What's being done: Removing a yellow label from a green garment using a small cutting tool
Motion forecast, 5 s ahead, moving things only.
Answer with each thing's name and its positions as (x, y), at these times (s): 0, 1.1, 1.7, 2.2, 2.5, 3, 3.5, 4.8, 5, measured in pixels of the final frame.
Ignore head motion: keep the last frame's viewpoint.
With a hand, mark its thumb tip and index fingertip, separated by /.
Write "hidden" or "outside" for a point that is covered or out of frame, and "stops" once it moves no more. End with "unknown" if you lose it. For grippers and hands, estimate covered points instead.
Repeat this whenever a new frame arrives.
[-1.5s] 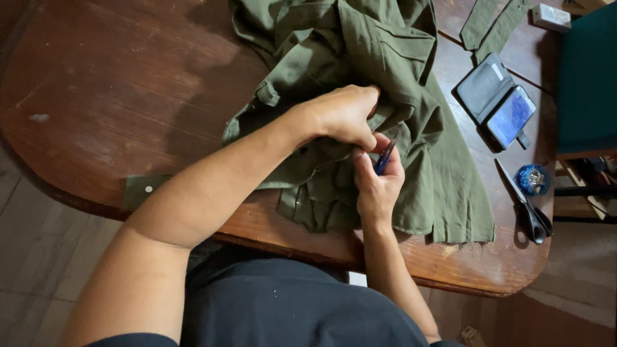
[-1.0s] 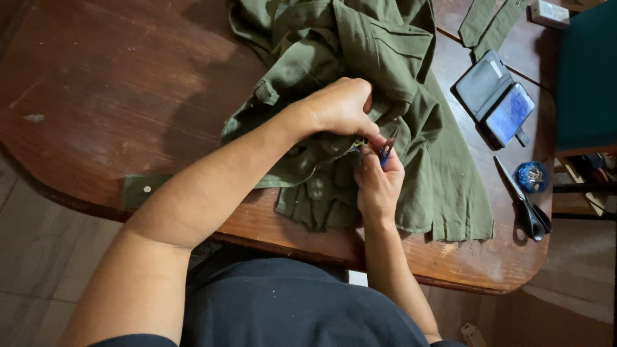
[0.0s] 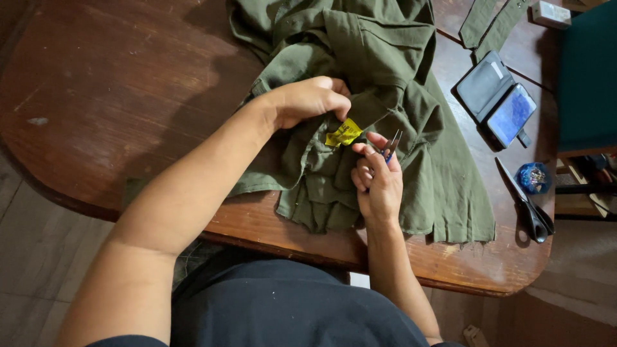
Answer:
small blue thread snips: (391, 150) (403, 134) (391, 145) (391, 146) (391, 146) (387, 148) (355, 146) (353, 153) (324, 150)
left hand: (343, 116)/(348, 108) (349, 120)/(353, 83) (296, 104)/(280, 86) (318, 116)/(303, 106) (309, 114)/(297, 109) (306, 110)/(296, 107) (310, 106)/(299, 107) (312, 116)/(309, 115) (310, 115)/(310, 115)
right hand: (368, 149)/(369, 134) (382, 134)/(392, 109) (374, 139)/(382, 120) (375, 138)/(380, 125) (374, 138)/(380, 126) (368, 140)/(369, 130) (342, 151)/(342, 115) (364, 136)/(328, 140) (332, 133)/(308, 144)

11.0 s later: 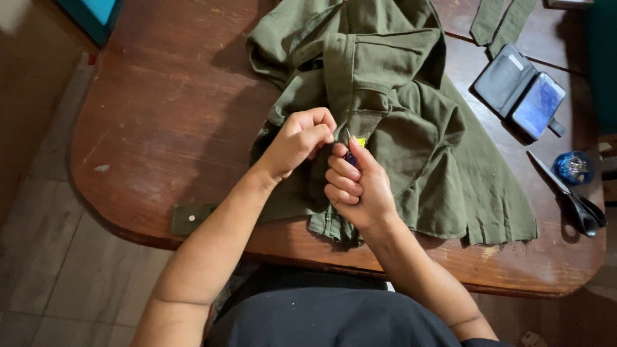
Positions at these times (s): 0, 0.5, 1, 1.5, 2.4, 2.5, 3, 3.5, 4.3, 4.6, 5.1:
left hand: (333, 137)/(334, 140) (338, 126)/(326, 130) (342, 131)/(327, 135) (342, 131)/(334, 138) (352, 134)/(336, 143) (353, 133)/(337, 142) (342, 128)/(334, 141) (338, 116)/(323, 120) (342, 125)/(331, 130) (343, 126)/(331, 131) (343, 125)/(338, 133)

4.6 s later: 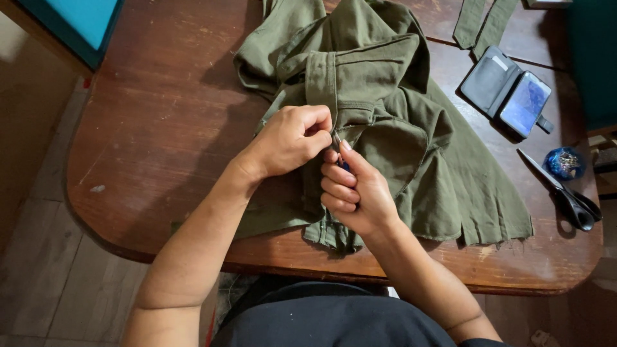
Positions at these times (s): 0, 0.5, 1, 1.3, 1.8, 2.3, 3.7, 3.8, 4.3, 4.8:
small blue thread snips: (339, 156) (346, 157) (346, 160) (346, 160) (345, 158) (345, 155) (341, 146) (342, 144) (342, 144) (341, 155)
left hand: (331, 135)/(319, 140) (331, 134)/(327, 141) (333, 135)/(330, 143) (331, 135)/(328, 144) (331, 136)/(326, 147) (326, 135)/(323, 144) (325, 117)/(312, 123) (326, 118)/(315, 126) (319, 120)/(314, 130) (317, 124)/(314, 131)
right hand: (344, 142)/(332, 155) (350, 143)/(340, 155) (350, 145)/(338, 158) (351, 146)/(338, 159) (350, 142)/(337, 156) (346, 140)/(337, 154) (346, 133)/(334, 147) (345, 131)/(333, 142) (345, 130)/(334, 142) (349, 146)/(328, 158)

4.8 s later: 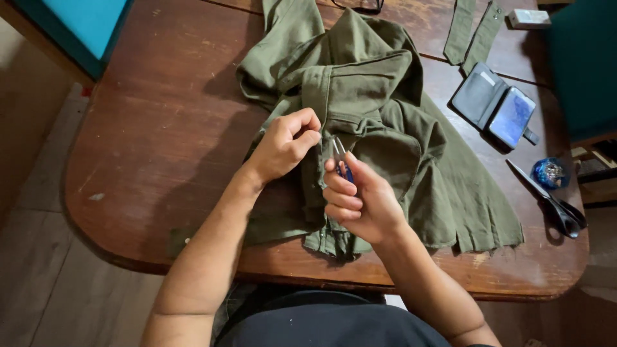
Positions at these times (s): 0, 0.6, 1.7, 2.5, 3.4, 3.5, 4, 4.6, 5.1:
small blue thread snips: (342, 164) (333, 157) (344, 166) (343, 173) (335, 185) (342, 185) (344, 194) (348, 210) (335, 213)
left hand: (318, 133)/(315, 140) (326, 138)/(322, 144) (319, 131)/(319, 136) (321, 157)/(308, 157) (323, 154)/(315, 159) (326, 161)/(316, 163) (317, 175)/(301, 181) (312, 184)/(300, 182) (313, 186)/(314, 190)
right hand: (350, 155)/(330, 166) (338, 145)/(323, 158) (348, 152)/(334, 165) (348, 160)/(334, 174) (338, 174)/(325, 188) (344, 173)/(331, 186) (349, 181)/(336, 196) (349, 197)/(336, 210) (337, 200)/(325, 215)

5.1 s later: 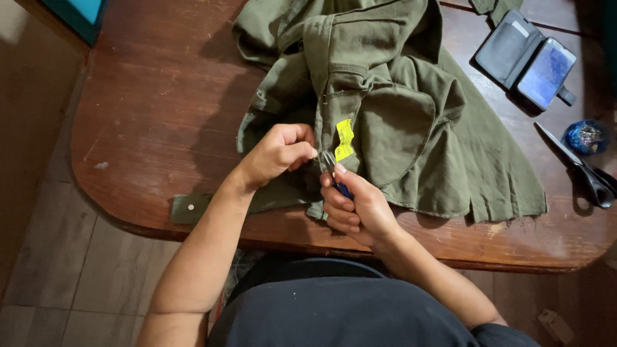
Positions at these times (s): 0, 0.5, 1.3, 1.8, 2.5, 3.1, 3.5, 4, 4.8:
olive green jacket: (373, 100) (371, 99) (370, 98) (369, 99) (370, 102) (366, 104) (366, 105) (361, 107) (368, 104)
small blue thread snips: (335, 178) (333, 174) (332, 173) (332, 170) (333, 148) stops
left hand: (314, 152)/(315, 155) (312, 151)/(311, 155) (311, 151)/(310, 154) (308, 149)/(305, 153) (321, 130)/(303, 134) (321, 124)/(307, 126) (323, 124)/(310, 125) (320, 122)/(309, 122) (320, 119)/(317, 123)
right hand: (337, 165)/(325, 181) (334, 160)/(324, 175) (331, 159)/(323, 174) (333, 155)/(324, 171) (334, 134)/(325, 150) (338, 133)/(329, 146) (337, 133)/(327, 145) (335, 132)/(323, 144) (340, 135)/(326, 149)

